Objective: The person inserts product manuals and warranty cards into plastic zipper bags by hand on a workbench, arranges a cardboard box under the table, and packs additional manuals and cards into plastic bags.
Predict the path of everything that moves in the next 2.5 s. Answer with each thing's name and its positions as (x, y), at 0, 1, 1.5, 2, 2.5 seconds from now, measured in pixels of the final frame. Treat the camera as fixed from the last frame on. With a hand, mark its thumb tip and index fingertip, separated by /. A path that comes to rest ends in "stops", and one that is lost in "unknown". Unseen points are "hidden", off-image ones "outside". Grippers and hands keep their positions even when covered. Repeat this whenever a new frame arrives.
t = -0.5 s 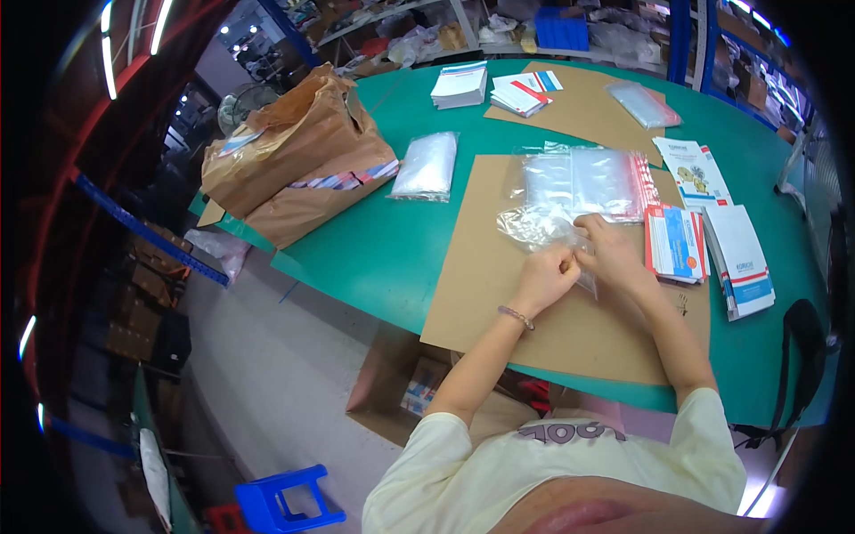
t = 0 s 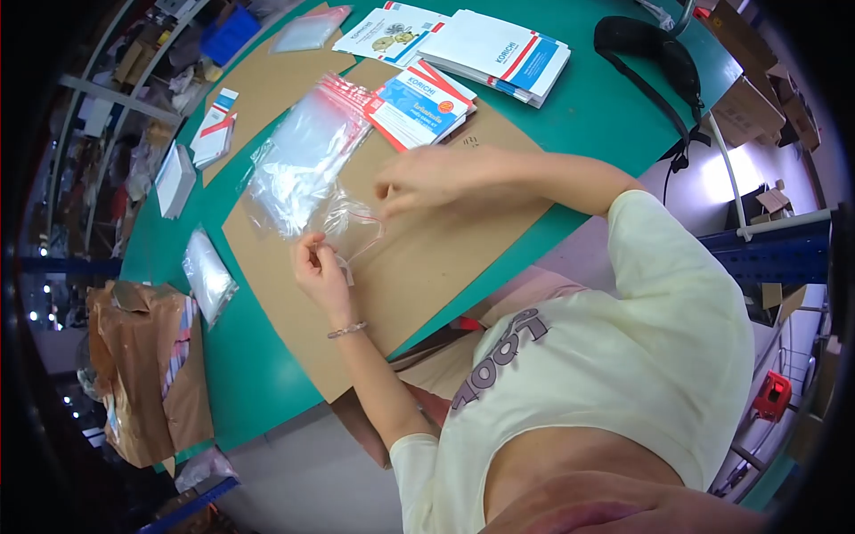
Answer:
clear plastic zipper bag: (342, 224) (334, 260) (311, 259) (310, 260) (302, 262)
white manual with blue and red stripes: (496, 51) (369, 177) (383, 217) (383, 220) (414, 245)
blue and red warranty card: (421, 104) (421, 104) (408, 110) (353, 169) (374, 200)
left hand: (322, 245)/(322, 237) (364, 221)/(372, 211) (352, 228)/(359, 219) (342, 225)/(352, 215) (345, 230)/(351, 218)
right hand: (391, 213)/(394, 195) (406, 201)/(395, 191) (444, 128)/(428, 112) (400, 169)/(382, 165) (380, 185)/(372, 149)

